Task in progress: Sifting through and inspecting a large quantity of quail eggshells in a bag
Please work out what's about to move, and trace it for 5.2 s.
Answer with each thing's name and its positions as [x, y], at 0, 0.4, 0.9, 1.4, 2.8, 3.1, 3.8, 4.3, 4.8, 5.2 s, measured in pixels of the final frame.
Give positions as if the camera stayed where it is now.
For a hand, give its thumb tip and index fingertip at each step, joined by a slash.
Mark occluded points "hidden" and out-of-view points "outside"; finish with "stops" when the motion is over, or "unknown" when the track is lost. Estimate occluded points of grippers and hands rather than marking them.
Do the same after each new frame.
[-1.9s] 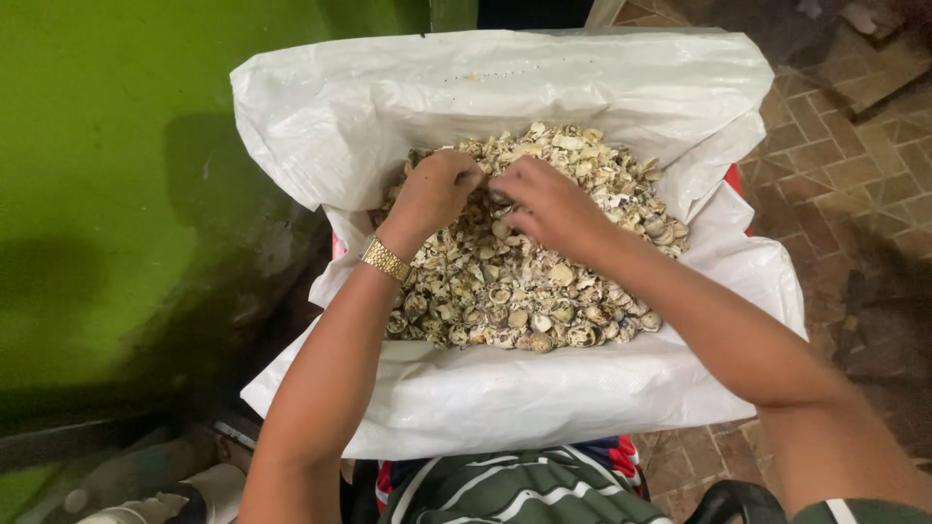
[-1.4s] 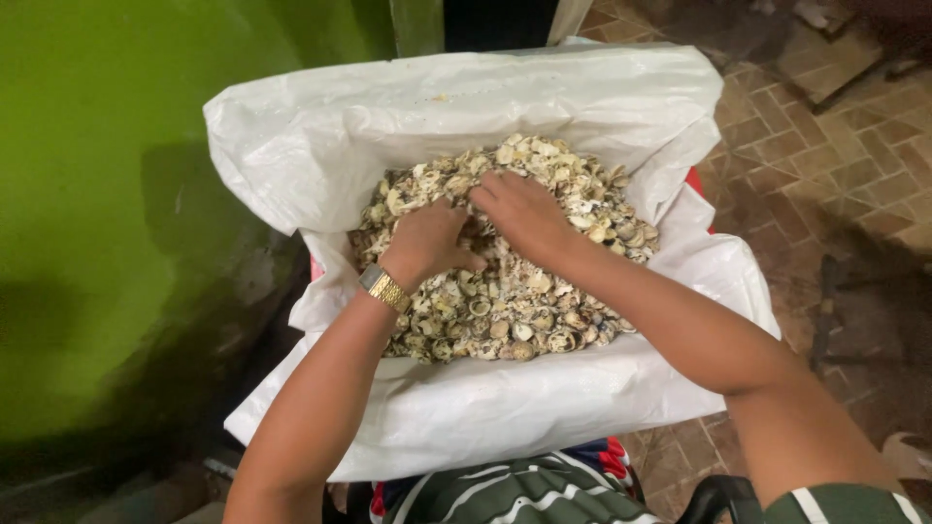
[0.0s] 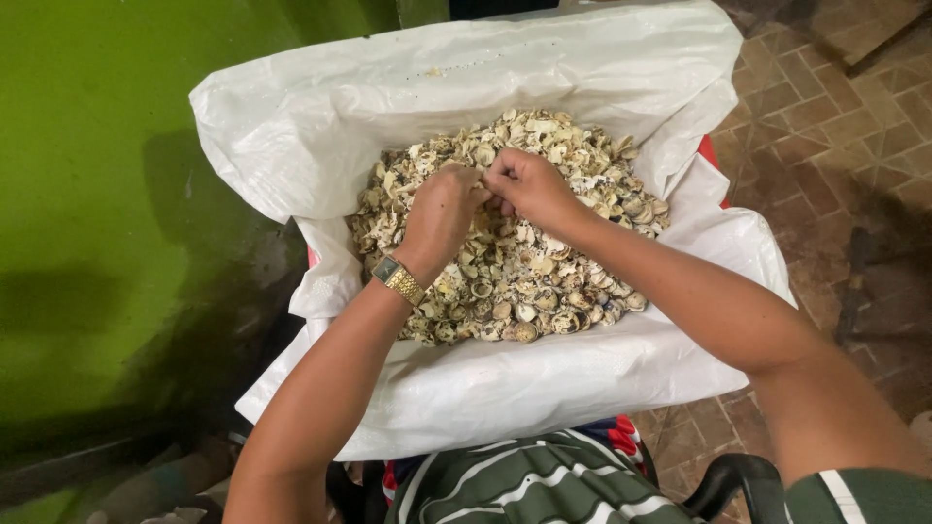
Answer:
speckled quail eggshell: [482, 178] [480, 166] [484, 167] [490, 158] [486, 161] [489, 158] [498, 161] hidden hidden hidden
left hand: [486, 197]/[478, 189] [487, 185]/[485, 180] [475, 166]/[483, 172] [492, 170]/[495, 152] [483, 152]/[477, 188] [484, 154]/[478, 193] [446, 160]/[455, 178] [436, 134]/[428, 172] [461, 170]/[454, 164] [481, 179]/[477, 174]
right hand: [490, 180]/[491, 185] [495, 170]/[488, 179] [476, 179]/[477, 162] [490, 159]/[494, 180] [482, 165]/[482, 168] [488, 166]/[496, 180] [502, 160]/[504, 167] [511, 139]/[526, 160] [501, 169]/[465, 152] [498, 158]/[504, 168]

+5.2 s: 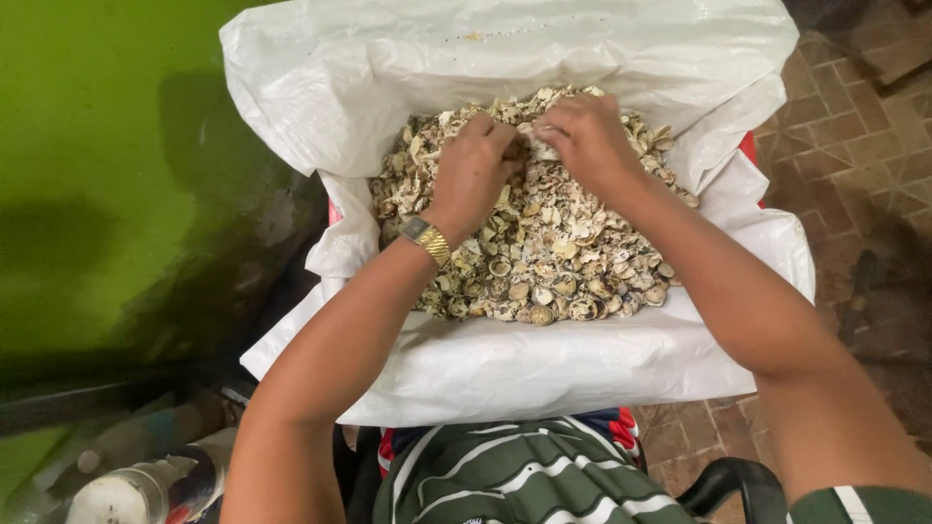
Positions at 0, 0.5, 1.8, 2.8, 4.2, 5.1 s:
left hand: [513, 155]/[510, 149] [513, 136]/[510, 146] [520, 134]/[516, 169] [525, 129]/[527, 154] [477, 98]/[486, 123] [509, 144]/[508, 161]
right hand: [536, 134]/[540, 144] [525, 151]/[518, 135] [523, 143]/[532, 157] [530, 138]/[522, 141] [480, 234]/[465, 221] [524, 144]/[515, 141]

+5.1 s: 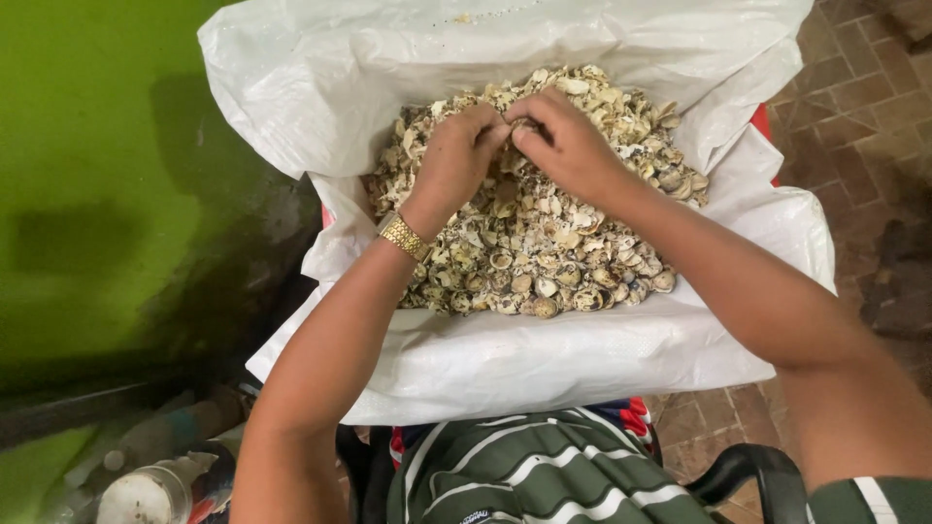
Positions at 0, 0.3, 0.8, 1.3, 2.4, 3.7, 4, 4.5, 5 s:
pile of quail eggshells: [534, 204] [534, 204] [534, 204] [534, 204] [534, 204] [519, 217] [519, 214] [522, 213] [527, 211]
handful of eggshell fragments: hidden hidden hidden hidden hidden [464, 89] [443, 79] [462, 98] [463, 104]
left hand: [503, 130]/[504, 148] [507, 121]/[514, 144] [506, 120]/[511, 134] [512, 125]/[523, 148] [513, 110]/[527, 143] [487, 100]/[494, 90] [456, 71]/[467, 106] [480, 101]/[490, 104] [490, 111]/[483, 109]
right hand: [518, 130]/[509, 127] [520, 128]/[511, 123] [516, 123]/[500, 105] [522, 120]/[518, 132] [515, 119]/[525, 132] [517, 143]/[512, 140] [535, 123]/[525, 113] [465, 99]/[458, 98] [482, 119]/[480, 106]

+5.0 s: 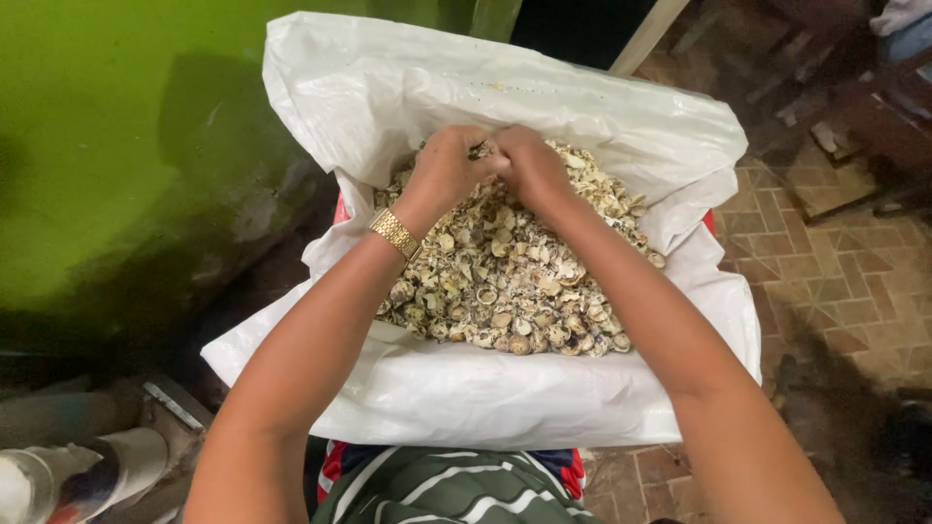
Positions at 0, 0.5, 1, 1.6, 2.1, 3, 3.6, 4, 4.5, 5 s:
handful of eggshell fragments: [482, 150] [518, 171] [515, 184] [516, 182] [509, 197] [467, 151] [471, 155] [474, 149] [460, 150] [467, 141]
left hand: [508, 159]/[500, 157] [511, 173]/[512, 183] [511, 179]/[508, 200] [516, 175]/[513, 194] [526, 163]/[528, 200] [477, 152]/[492, 153] [470, 155]/[485, 155] [491, 154]/[484, 181] [470, 160]/[475, 165] [480, 141]/[458, 167]
right hand: [492, 168]/[492, 156] [534, 174]/[535, 165] [512, 190]/[516, 196] [511, 186]/[515, 185] [522, 179]/[523, 199] [473, 239]/[472, 236] [531, 184]/[522, 183] [548, 167]/[559, 178] [553, 170]/[549, 168] [518, 227]/[522, 224]

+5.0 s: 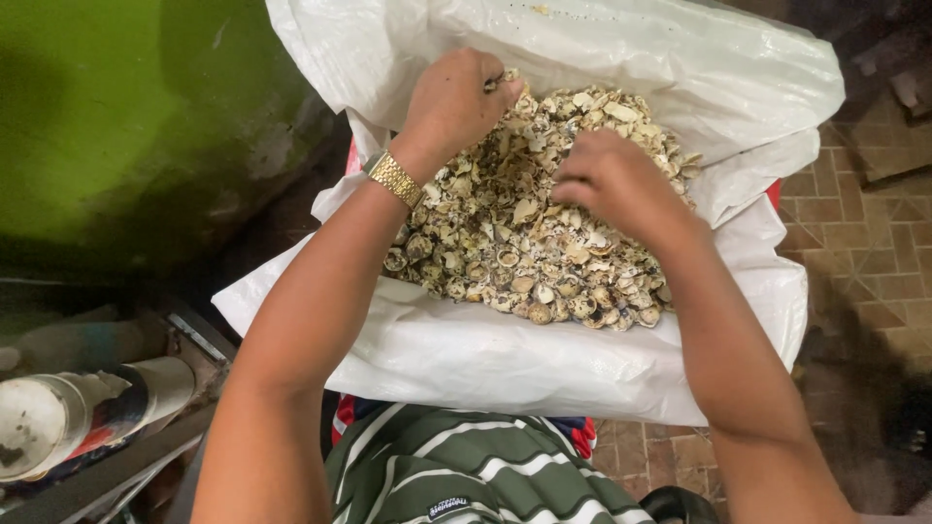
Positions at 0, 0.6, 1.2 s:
left hand: [521, 81]/[492, 112] [491, 94]/[484, 121] [526, 97]/[509, 109]
right hand: [556, 186]/[560, 183] [575, 135]/[595, 168] [464, 251]/[437, 254]

